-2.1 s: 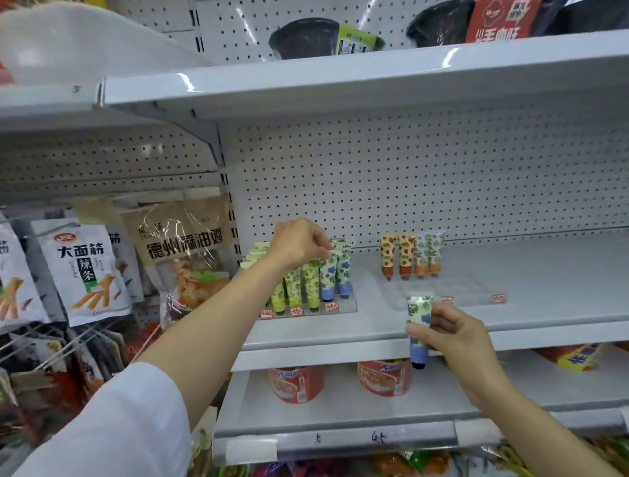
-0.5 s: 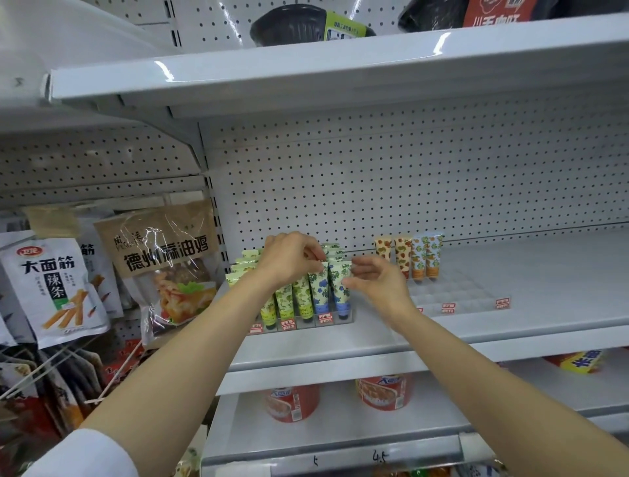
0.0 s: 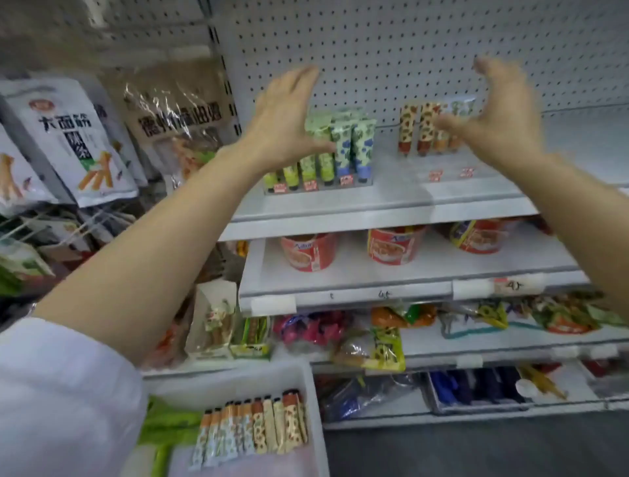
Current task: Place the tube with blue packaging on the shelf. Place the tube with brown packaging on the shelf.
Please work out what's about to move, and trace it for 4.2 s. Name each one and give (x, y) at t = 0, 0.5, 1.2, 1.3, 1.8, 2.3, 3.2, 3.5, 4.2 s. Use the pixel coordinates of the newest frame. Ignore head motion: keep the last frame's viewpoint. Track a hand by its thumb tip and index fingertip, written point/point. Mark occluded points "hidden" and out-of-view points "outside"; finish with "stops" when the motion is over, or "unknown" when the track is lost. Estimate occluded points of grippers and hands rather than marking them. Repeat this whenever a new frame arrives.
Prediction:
brown patterned cream tube: hidden hidden hidden hidden hidden hidden (254, 418) (257, 348) (418, 117)
brown patterned cream tube: (294, 419) (294, 419) (294, 419) (294, 419) (294, 419) (294, 419) (266, 428) (269, 360) (483, 172)
left hand: (339, 144)/(317, 64) (196, 254)/(183, 191) (275, 418)/(297, 409) (278, 420)/(297, 415) (289, 413)/(298, 412) (289, 417)/(301, 413) (262, 422)/(269, 416) (261, 349)/(261, 339) (419, 92)/(420, 83)
right hand: (431, 112)/(473, 59) (352, 238)/(393, 190) outside/(286, 447) outside/(287, 454) (287, 467)/(293, 433) (258, 461)/(261, 461) (260, 410)/(267, 407) (258, 349)/(263, 340) (486, 148)/(474, 147)

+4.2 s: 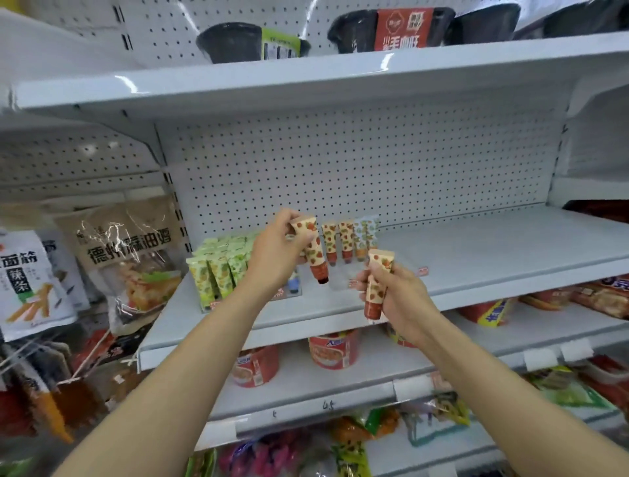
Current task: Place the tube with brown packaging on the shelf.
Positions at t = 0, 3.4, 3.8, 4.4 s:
brown patterned cream tube: (376, 284) hidden outside outside

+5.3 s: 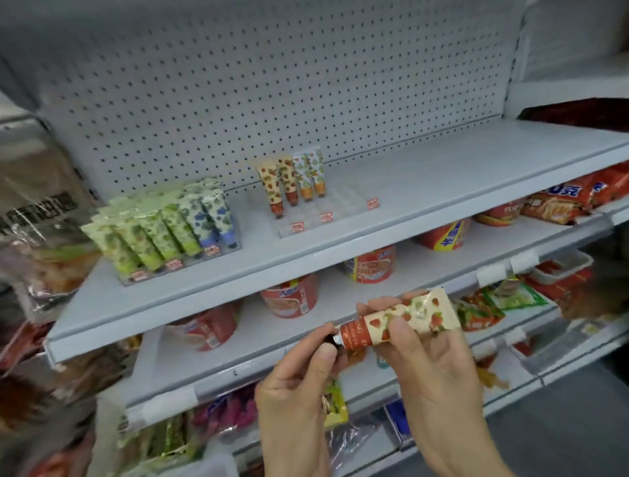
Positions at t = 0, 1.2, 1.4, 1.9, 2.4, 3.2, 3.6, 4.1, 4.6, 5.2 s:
brown patterned cream tube: (398, 321) (253, 401) (276, 360) (320, 244) (324, 189) (293, 179) stops
small black tube cap: (331, 341) (248, 352) (233, 354) (286, 264) (298, 220) (295, 204) (298, 210) stops
left hand: (346, 344)/(335, 328) (189, 406)/(184, 377) (219, 375)/(211, 345) (274, 270)/(263, 239) (279, 222)/(276, 211) (272, 173)/(269, 166) (272, 169)/(269, 163) (273, 173)/(271, 166) (268, 168)/(262, 153) (126, 278)/(99, 231)
right hand: (391, 320)/(394, 296) (230, 399)/(246, 375) (257, 358)/(275, 333) (312, 241)/(317, 228) (319, 190)/(321, 179) (292, 180)/(292, 167) (293, 184)/(290, 173) (294, 183)/(292, 170) (296, 160)/(295, 142) (215, 221)/(222, 188)

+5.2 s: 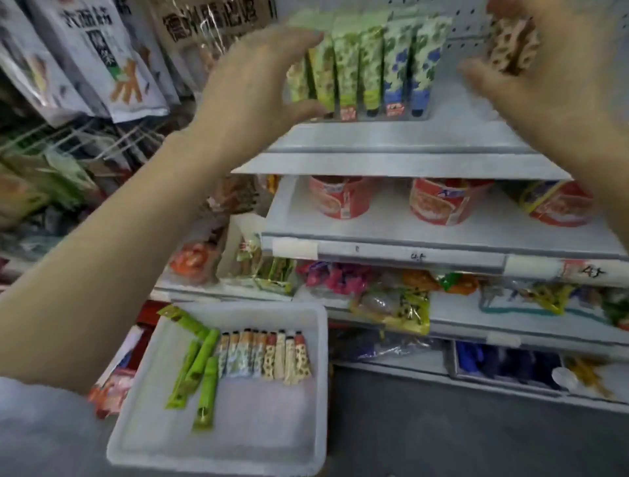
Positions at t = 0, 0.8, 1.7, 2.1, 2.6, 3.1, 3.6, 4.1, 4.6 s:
brown patterned cream tube: (290, 358) (290, 358) (247, 297) (216, 252) (384, 29) (538, 1) (515, 45) (513, 54) (513, 52)
brown patterned cream tube: (302, 355) (288, 353) (296, 373) (275, 285) (497, 105) outside (621, 3) (569, 28) (552, 49)
left hand: (326, 103)/(311, 30) (263, 368)/(265, 375) (237, 311)/(242, 298) (211, 245)/(214, 230) outside outside (529, 20)/outside (523, 4)/(528, 2) (517, 3)/(522, 1)
right hand: (461, 52)/(484, 2) (304, 380)/(293, 371) (302, 355)/(301, 351) (288, 295)/(279, 289) (490, 134)/(467, 120) outside (588, 32)/(611, 7) (544, 50)/(567, 27) (535, 67)/(550, 52)

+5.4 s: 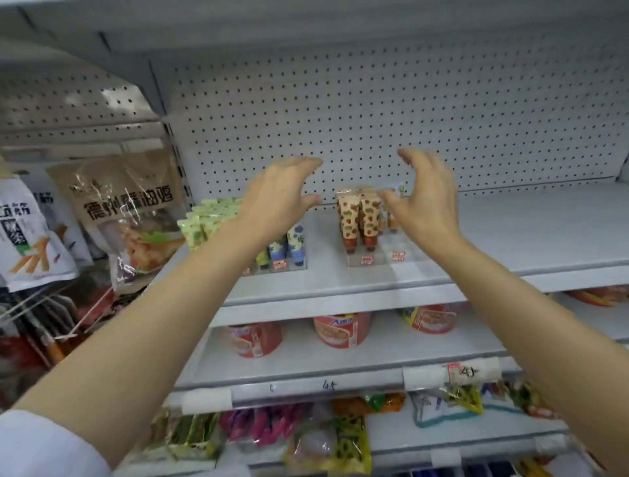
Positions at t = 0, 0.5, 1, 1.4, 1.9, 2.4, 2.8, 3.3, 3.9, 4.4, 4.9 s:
brown patterned cream tube: outside outside outside outside outside (176, 462) (164, 330) (310, 212) (351, 221) (353, 228) (354, 231)
brown patterned cream tube: outside outside outside outside outside (213, 442) (247, 326) (389, 250) (426, 238) (392, 210) (377, 217)
left hand: (322, 195)/(318, 154) (135, 363)/(143, 326) outside outside outside (172, 474)/(176, 450) (175, 328)/(159, 299) (307, 193)/(304, 187) (352, 208)/(351, 200) (353, 216)/(351, 206) (354, 218)/(349, 206)
right hand: (379, 189)/(399, 151) (240, 329)/(254, 284) outside outside outside (219, 439)/(209, 425) (255, 324)/(251, 303) (396, 242)/(381, 226) (430, 231)/(423, 221) (397, 204)/(397, 192) (381, 214)/(379, 203)

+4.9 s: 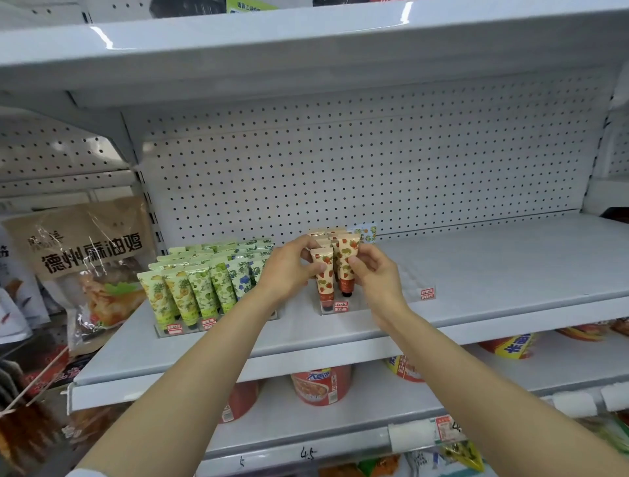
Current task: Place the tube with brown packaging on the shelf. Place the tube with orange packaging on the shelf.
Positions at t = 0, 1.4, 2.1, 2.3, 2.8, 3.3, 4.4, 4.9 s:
orange and pale blue tube: hidden outside outside outside outside outside (351, 264) (370, 229)
orange and pale blue tube: outside outside outside outside outside outside (432, 307) (448, 282)
left hand: (324, 264)/(319, 252) (105, 376)/(107, 332) outside outside outside outside (341, 248)/(337, 237) (374, 212)/(371, 206)
right hand: (352, 259)/(349, 248) (238, 317)/(251, 283) outside outside outside outside (421, 313)/(426, 286) (442, 278)/(446, 265)

